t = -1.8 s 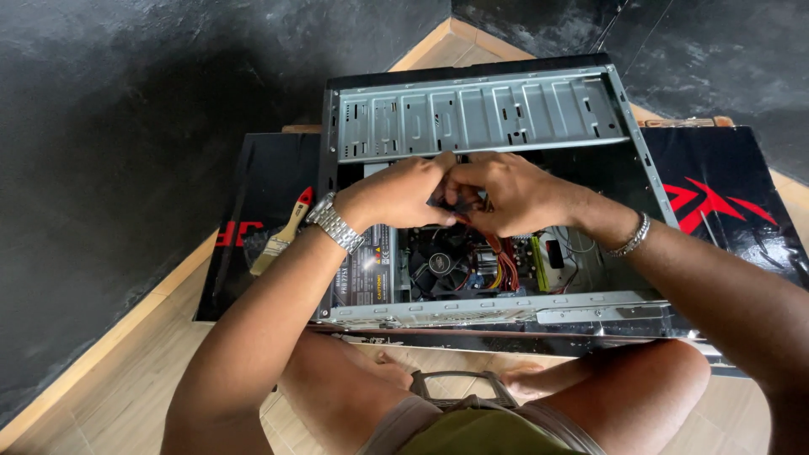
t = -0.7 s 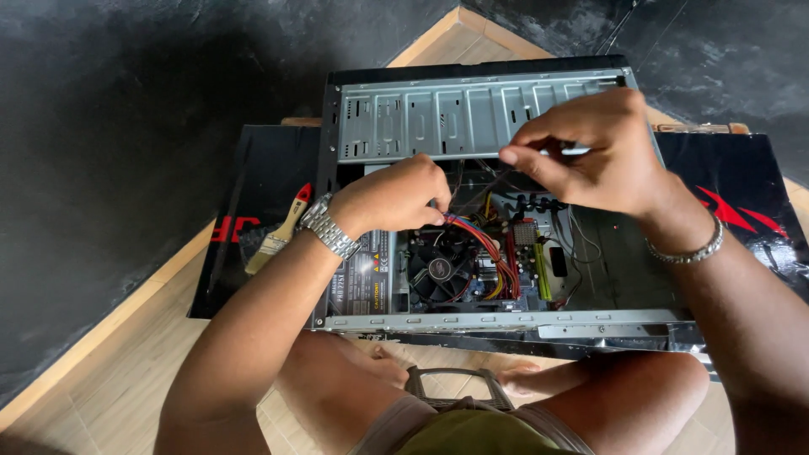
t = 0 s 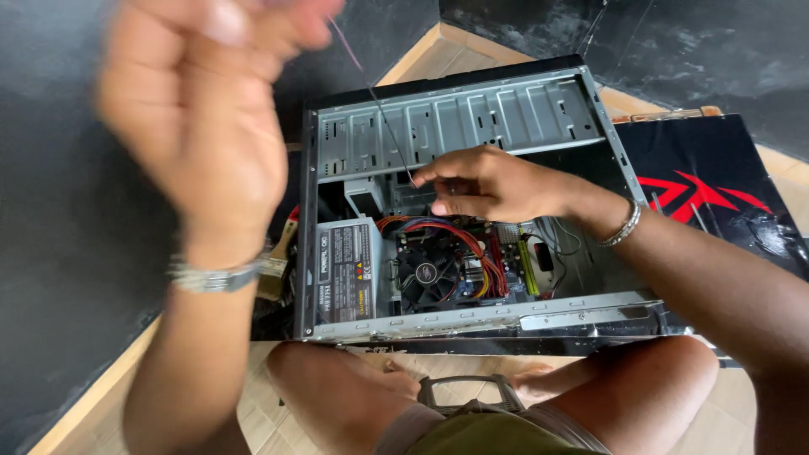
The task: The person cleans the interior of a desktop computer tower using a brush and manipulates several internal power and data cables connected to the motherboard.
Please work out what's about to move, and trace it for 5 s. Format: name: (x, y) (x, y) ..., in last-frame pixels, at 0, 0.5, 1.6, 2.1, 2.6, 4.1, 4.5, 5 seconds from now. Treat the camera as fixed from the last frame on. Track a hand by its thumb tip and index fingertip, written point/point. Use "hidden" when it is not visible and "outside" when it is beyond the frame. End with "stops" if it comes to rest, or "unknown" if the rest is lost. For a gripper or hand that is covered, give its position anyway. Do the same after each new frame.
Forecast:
thin purple tie strip: (384, 120) (476, 192) (717, 221) (733, 199) hidden hidden hidden hidden
left hand: (232, 17)/(235, 22) outside (545, 376)/(619, 443) unknown
right hand: (437, 212)/(414, 188) (565, 249)/(550, 257) (736, 237)/(735, 247) (734, 180)/(737, 180) (685, 194)/(699, 197) (501, 217)/(521, 220) stops

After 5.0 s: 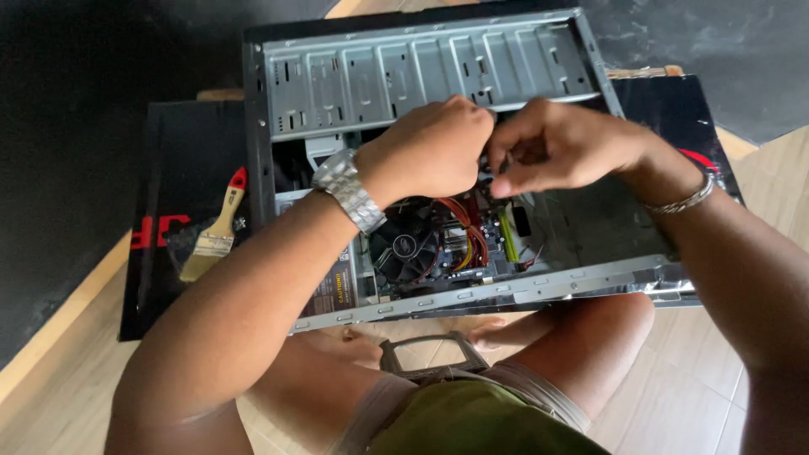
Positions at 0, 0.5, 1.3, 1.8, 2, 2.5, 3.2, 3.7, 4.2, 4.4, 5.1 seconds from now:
coiled black SATA cable: (496, 168) (514, 26) outside outside (451, 1) (480, 19) (506, 5) (503, 2) (595, 32) (804, 79) (692, 166)
left hand: (461, 154)/(470, 163) (534, 56)/(532, 25) (499, 7)/outside outside (509, 24)/outside (531, 41)/(530, 1) outside outside (529, 15)/outside (568, 75)/(578, 24) (522, 116)/(530, 96)
right hand: (498, 192)/(509, 192) (553, 44)/outside (501, 90)/(511, 65) (523, 77)/(491, 71) (519, 80)/(488, 75) (531, 57)/(510, 74) (575, 9)/(533, 34) outside outside outside (717, 173)/(725, 160)

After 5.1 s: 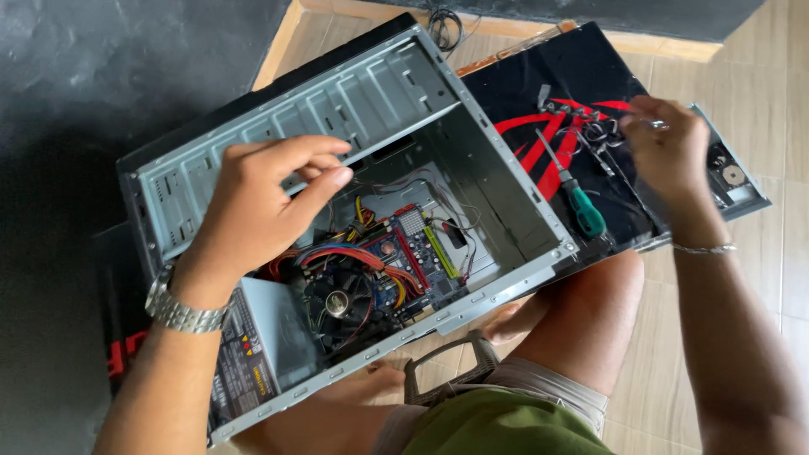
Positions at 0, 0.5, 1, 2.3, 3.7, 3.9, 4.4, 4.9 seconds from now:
coiled black SATA cable: (604, 119) (575, 117) stops
bunch of thin front-panel cables with black plugs: (453, 202) (453, 202) (418, 190) (461, 201) (407, 171) (415, 208) (425, 230) (437, 233)
left hand: (345, 177)/(349, 154) (374, 257)/(365, 238) (379, 257)/(362, 241) (381, 261)/(365, 244) (392, 231)/(393, 200) (410, 247)/(419, 177) (409, 226)/(421, 201) (431, 232)/(435, 235)
right hand: (626, 121)/(630, 105) (479, 203)/(457, 187) (441, 217)/(448, 218) (479, 283)/(483, 271) (406, 191)/(404, 184) (417, 214)/(409, 203) (427, 234)/(421, 204) (449, 244)/(451, 228)

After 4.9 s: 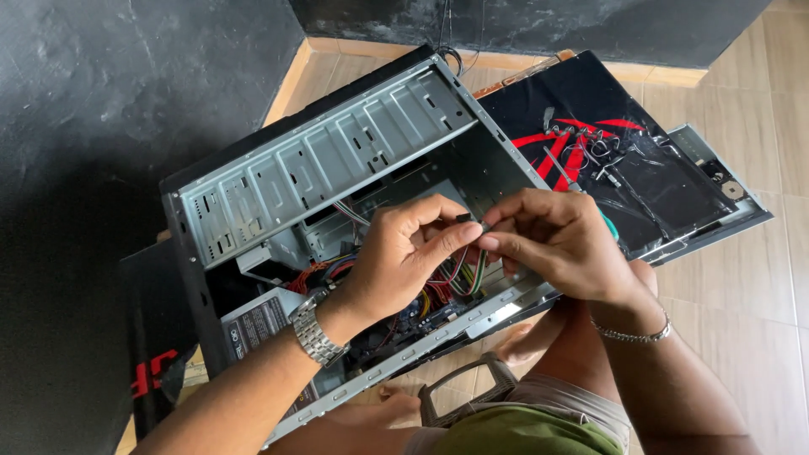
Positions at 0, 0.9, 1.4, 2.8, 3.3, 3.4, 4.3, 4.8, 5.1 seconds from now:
wooden paintbrush with red tip: (195, 370) (195, 370) (195, 370) (209, 340) outside outside (693, 298) (544, 154) (551, 144)
bunch of thin front-panel cables with black plugs: (475, 234) (480, 264) (485, 268) (457, 260) (455, 228) (449, 223) (438, 214) (416, 194) (417, 185)
left hand: (474, 230)/(476, 234) (499, 273)/(501, 282) (505, 283)/(503, 287) (488, 239)/(465, 235) (477, 251)/(479, 239) (468, 240)/(484, 218) (451, 219)/(476, 207) (430, 194)/(437, 205) (412, 191)/(443, 180)
right hand: (486, 245)/(487, 230) (499, 304)/(483, 264) (493, 274)/(482, 263) (278, 435)/outside outside outside (660, 340)/(634, 304) (444, 183)/(458, 158) (460, 182)/(486, 166)

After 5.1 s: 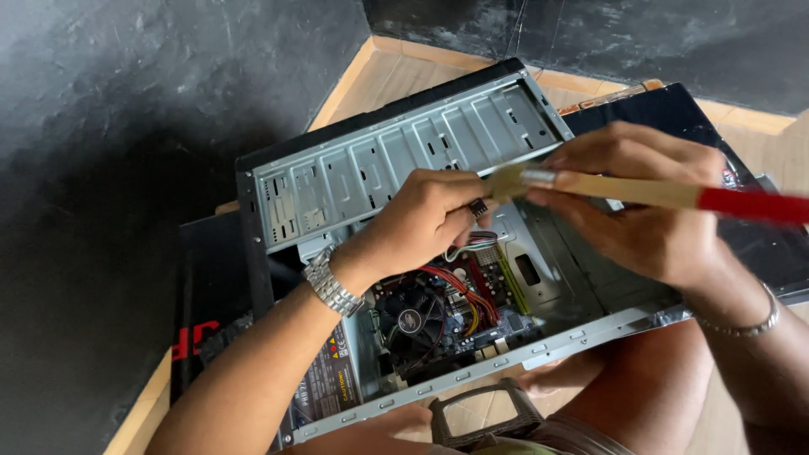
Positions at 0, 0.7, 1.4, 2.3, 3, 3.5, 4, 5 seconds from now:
wooden paintbrush with red tip: (645, 192) (652, 219) (654, 264) (684, 267) (610, 296) (592, 234) (476, 150) (499, 148)
bunch of thin front-panel cables with black plugs: (482, 209) (495, 217) (490, 232) (511, 230) (480, 262) (444, 164) (369, 114) (534, 255)
left hand: (475, 214)/(512, 208) (483, 219)/(517, 200) (489, 222)/(516, 224) (494, 224)/(516, 224) (497, 245)/(506, 265) (462, 158)/(466, 180) (369, 112)/(393, 112) (492, 283)/(497, 198)
right hand: (536, 217)/(570, 205) (551, 208)/(572, 207) (553, 245)/(571, 228) (578, 225)/(618, 250) (552, 254)/(566, 270) (537, 201)/(562, 203) (489, 131)/(469, 122) (557, 277)/(526, 270)

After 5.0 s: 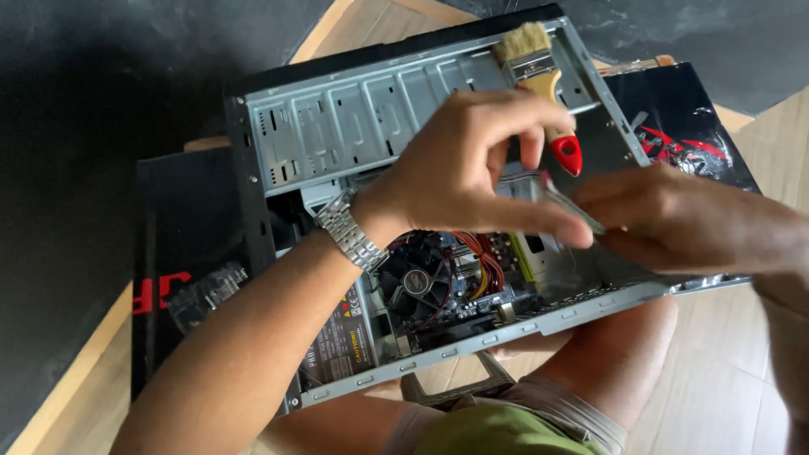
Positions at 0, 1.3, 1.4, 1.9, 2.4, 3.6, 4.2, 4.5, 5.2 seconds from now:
wooden paintbrush with red tip: (544, 95) (544, 95) (544, 95) (544, 95) (544, 95) (544, 95) (544, 95) (544, 95) (593, 96)
bunch of thin front-panel cables with black plugs: (575, 212) (557, 192) stops
multicolored motherboard power cable with black connector: (478, 248) hidden hidden (485, 241) (477, 235) (477, 226) (480, 238) (508, 228) (473, 133)
left hand: (567, 235)/(571, 140) (464, 207)/(456, 224) (464, 203)/(457, 221) (451, 206)/(455, 218) (458, 202)/(457, 222) (460, 205)/(488, 194) (464, 203)/(456, 214) (495, 240)/(518, 220) (514, 118)/(529, 115)
right hand: (589, 239)/(555, 230) (515, 290)/(520, 302) (516, 285)/(522, 298) (511, 304)/(500, 304) (501, 294)/(512, 304) (516, 279)/(519, 274) (497, 295)/(519, 289) (522, 249)/(503, 246) (580, 125)/(562, 90)

